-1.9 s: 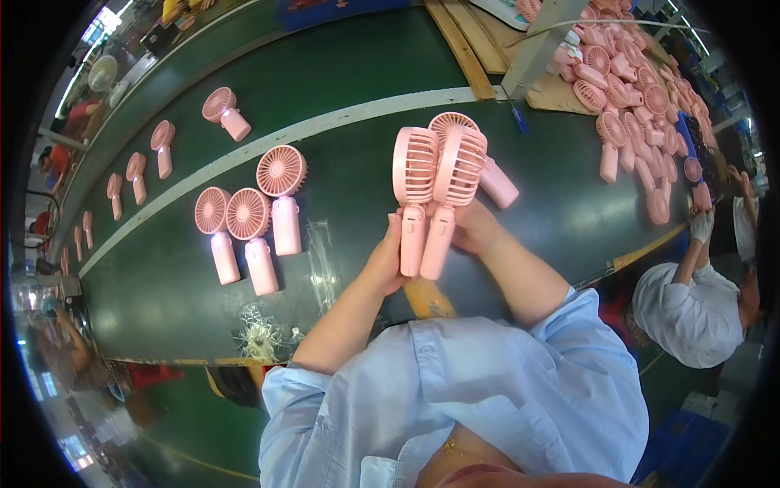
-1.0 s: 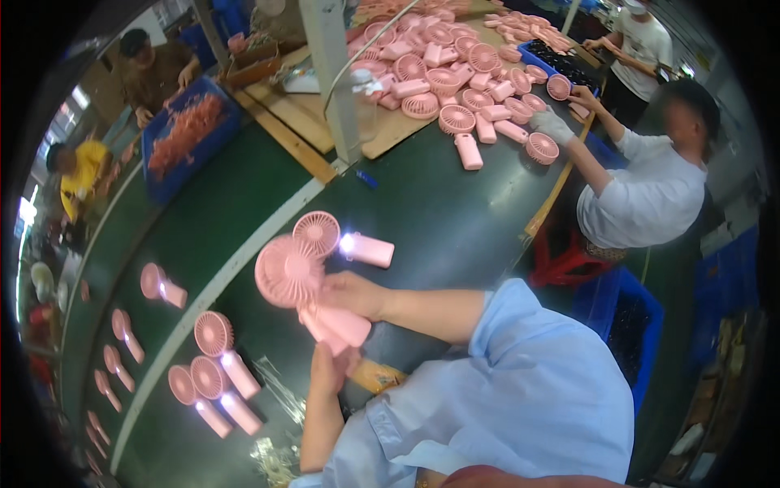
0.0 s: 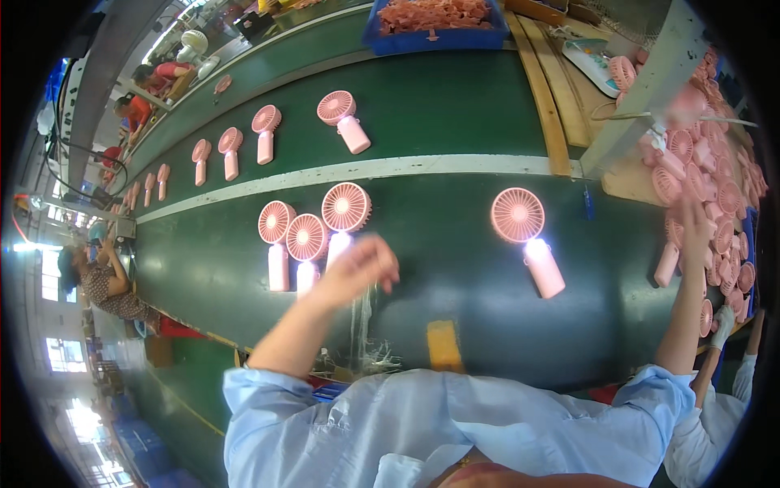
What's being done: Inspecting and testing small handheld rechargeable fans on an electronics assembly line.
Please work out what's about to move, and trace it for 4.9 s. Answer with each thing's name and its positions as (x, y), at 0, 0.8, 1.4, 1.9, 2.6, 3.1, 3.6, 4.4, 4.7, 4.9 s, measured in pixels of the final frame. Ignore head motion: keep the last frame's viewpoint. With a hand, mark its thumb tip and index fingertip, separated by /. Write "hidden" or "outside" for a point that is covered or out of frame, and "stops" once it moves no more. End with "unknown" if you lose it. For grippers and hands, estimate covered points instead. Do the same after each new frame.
pink handheld fan: (528, 239) (516, 235) (450, 287) (451, 291) (427, 302) (429, 302) (422, 301) (386, 353) (387, 350) (396, 343)
pink handheld fan: (344, 120) (355, 121) (396, 268) (390, 277) (376, 282) (374, 282) (366, 281) (386, 306) (391, 311) (391, 311)
left hand: (388, 259)/(389, 264) (364, 152)/(369, 151) (408, 297)/(415, 284) (390, 302)/(401, 289) (378, 306)/(388, 293) (378, 309)/(389, 295) (370, 306)/(383, 294) (377, 347)/(413, 308) (390, 360)/(423, 317) (386, 357)/(425, 329)
right hand: (683, 203)/(677, 197) (519, 276)/(545, 241) (457, 291)/(459, 274) (467, 299)/(460, 282) (446, 305)/(443, 288) (443, 306)/(441, 287) (464, 289)/(432, 285) (435, 341)/(408, 324) (434, 345)/(409, 326) (434, 334)/(406, 323)

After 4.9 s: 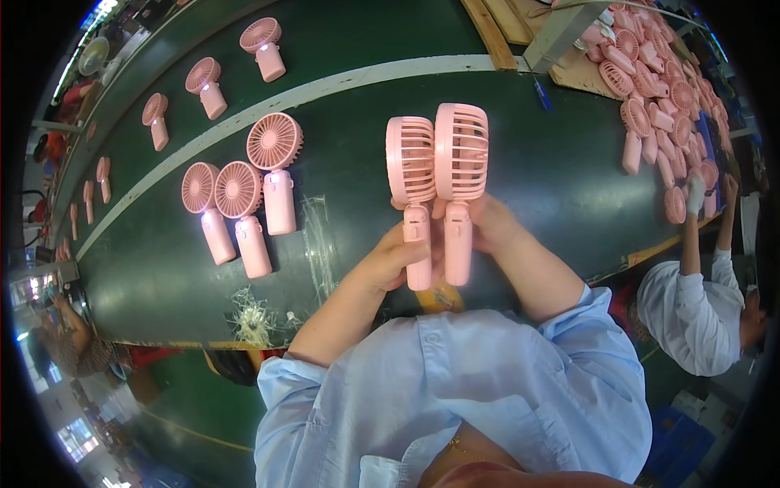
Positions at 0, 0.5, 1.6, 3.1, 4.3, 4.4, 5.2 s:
pink handheld fan: (459, 188) (446, 183) (555, 130) hidden hidden hidden hidden
pink handheld fan: (414, 195) (407, 190) (523, 125) hidden hidden hidden hidden
pink handheld fan: (263, 48) (263, 48) (263, 48) (307, 10) (399, 195) (399, 199) (383, 193)
pink handheld fan: (206, 85) (206, 85) (206, 85) (194, 89) (277, 244) (278, 245) (267, 232)
pink handheld fan: (156, 120) (156, 120) (156, 120) (176, 108) (279, 172) stops
left hand: (421, 248)/(445, 218) (424, 233)/(444, 213) (466, 252)/(466, 234) (206, 114)/(182, 116) (340, 222)/(351, 208) (337, 225)/(350, 210) (330, 228)/(346, 217)
right hand: (471, 202)/(430, 209) (465, 193)/(410, 186) (560, 145)/(529, 132) (307, 68)/(307, 55) (420, 203)/(409, 188) (422, 202)/(408, 192) (416, 210)/(405, 196)

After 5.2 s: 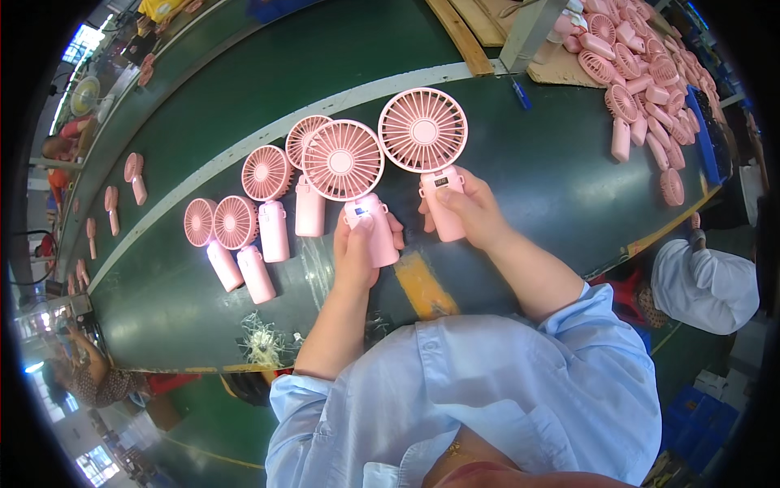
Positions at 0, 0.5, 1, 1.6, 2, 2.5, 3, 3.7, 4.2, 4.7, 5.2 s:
pink handheld fan: (433, 163) (429, 166) (427, 163) (424, 163) (403, 220) (414, 217) (433, 208) (657, 129) hidden hidden hidden
pink handheld fan: (356, 192) (355, 195) (356, 200) (351, 201) (372, 220) (379, 217) (389, 206) (624, 122) hidden hidden hidden
pink handheld fan: (308, 178) (308, 178) (308, 178) (308, 178) (308, 178) (308, 178) (308, 178) (308, 178) (308, 178) (337, 165) (396, 171)
left hand: (367, 214)/(379, 205) (369, 217)/(378, 207) (371, 223)/(378, 210) (355, 217)/(374, 209) (360, 214)/(399, 205) (373, 211)/(411, 204) (357, 209)/(400, 203) (410, 230)/(417, 240) (416, 240)/(411, 241) (350, 217)/(316, 191) (288, 226)/(263, 210)
right hand: (440, 192)/(428, 182) (447, 178)/(427, 182) (475, 153)/(422, 178) (457, 161)/(413, 169) (441, 223)/(395, 216) (431, 231)/(400, 213) (418, 234)/(397, 215) (614, 123)/(608, 114) (636, 67)/(642, 63) (455, 143)/(441, 144) (410, 191)/(396, 194)

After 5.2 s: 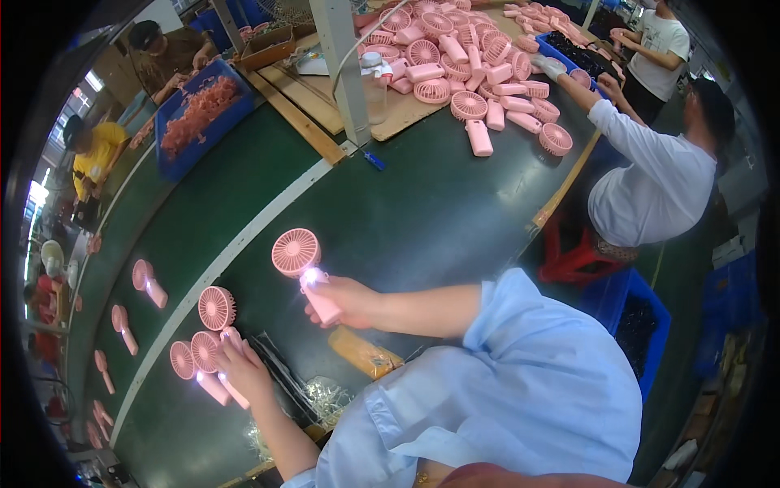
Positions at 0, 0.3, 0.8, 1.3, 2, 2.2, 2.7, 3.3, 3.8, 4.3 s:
pink handheld fan: (306, 273) (305, 269) (306, 268) (327, 257) (330, 255) (327, 258) (325, 255) (327, 263) (336, 273) (341, 274)
pink handheld fan: (225, 325) (223, 326) (264, 308) (283, 305) (284, 302) (283, 302) (279, 304) (293, 307) (310, 296) (319, 299)
left hand: (244, 344)/(222, 337) (242, 344)/(213, 337) (285, 321)/(282, 303) (292, 323)/(291, 308) (288, 320)/(291, 306) (288, 320)/(292, 307) (287, 321)/(290, 309) (272, 323)/(312, 321) (286, 320)/(328, 310) (337, 326)/(332, 297)
right hand: (312, 286)/(307, 292) (316, 293)/(310, 287) (323, 286)/(314, 284) (328, 282)/(321, 279) (327, 282)/(321, 278) (326, 283)/(320, 280) (328, 267)/(320, 277) (339, 260)/(308, 285) (338, 272)/(322, 294) (339, 275)/(324, 296)

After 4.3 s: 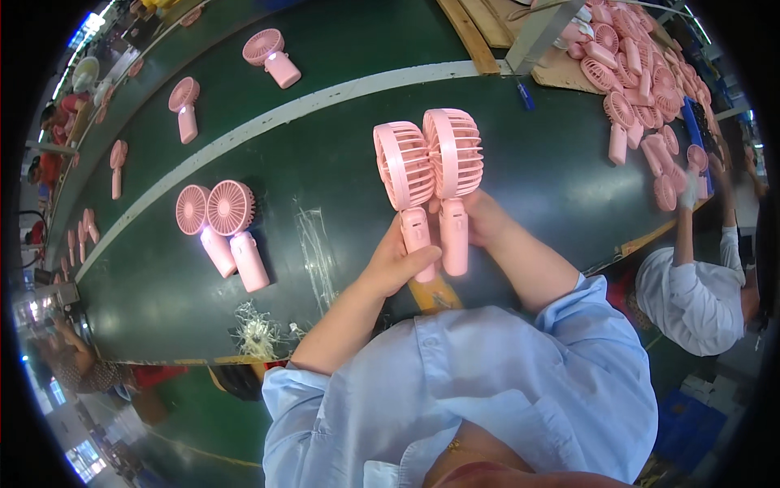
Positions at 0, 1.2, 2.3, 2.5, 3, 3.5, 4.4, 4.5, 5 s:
pink handheld fan: (453, 187) (598, 116) hidden hidden hidden hidden hidden hidden hidden
pink handheld fan: (408, 199) (576, 108) hidden hidden hidden hidden hidden hidden hidden
pink handheld fan: (238, 232) (238, 232) (381, 190) (416, 185) (461, 147) (438, 157) (447, 157) stops
pink handheld fan: (202, 228) (202, 228) (202, 228) (202, 228) (214, 197) (363, 181) (370, 183) stops
left hand: (435, 245)/(433, 206) (422, 229)/(424, 232) (381, 236)/(366, 208) (300, 238)/(288, 219) (243, 222)/(236, 208) (376, 211)/(378, 189) (378, 209)/(382, 196) stops
right hand: (473, 192)/(433, 203) (605, 128)/(585, 118) (392, 220)/(376, 211) (420, 196)/(400, 199) (460, 191)/(451, 169) (457, 195)/(438, 184) (454, 186)/(440, 179) stops

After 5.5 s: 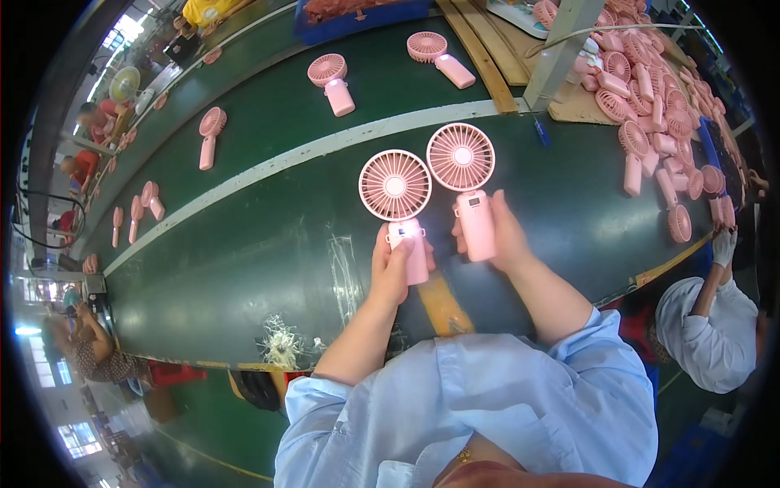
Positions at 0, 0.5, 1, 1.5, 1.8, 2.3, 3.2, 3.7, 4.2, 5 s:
pink handheld fan: (468, 188) (467, 223) (467, 220) (532, 152) (668, 165) hidden hidden hidden hidden hidden
pink handheld fan: (400, 213) (427, 231) (434, 218) (528, 145) (654, 160) hidden hidden hidden hidden hidden
pink handheld fan: (440, 59) (440, 59) (440, 59) (440, 59) (440, 59) (440, 59) (382, 60) (487, 150) (483, 171) (505, 168)
pink handheld fan: (331, 83) (331, 83) (331, 83) (331, 83) (331, 83) (331, 83) (340, 75) (429, 163) (344, 258) (428, 206)
pink handheld fan: (210, 135) (210, 135) (210, 135) (210, 135) (210, 135) (210, 135) (242, 113) (206, 150) (244, 280) (358, 263)
pink handheld fan: (152, 199) (152, 199) (152, 199) (152, 199) (152, 199) (152, 199) (152, 199) (179, 158) (218, 256) (271, 236)
left hand: (409, 237)/(411, 225) (395, 229)/(442, 243) (419, 248)/(444, 241) (441, 248)/(445, 250) (447, 251)/(447, 258) (393, 208)/(396, 222) (252, 140)/(231, 142) (212, 172)/(195, 172) (311, 282)/(284, 262) (383, 230)/(396, 223)
right hand: (495, 191)/(458, 207) (481, 230)/(446, 225) (477, 232)/(437, 214) (545, 156)/(526, 152) (672, 168)/(666, 169) (633, 122)/(626, 123) (428, 103)/(431, 79) (498, 241)/(511, 210) (500, 220)/(498, 189) (444, 220)/(437, 208)

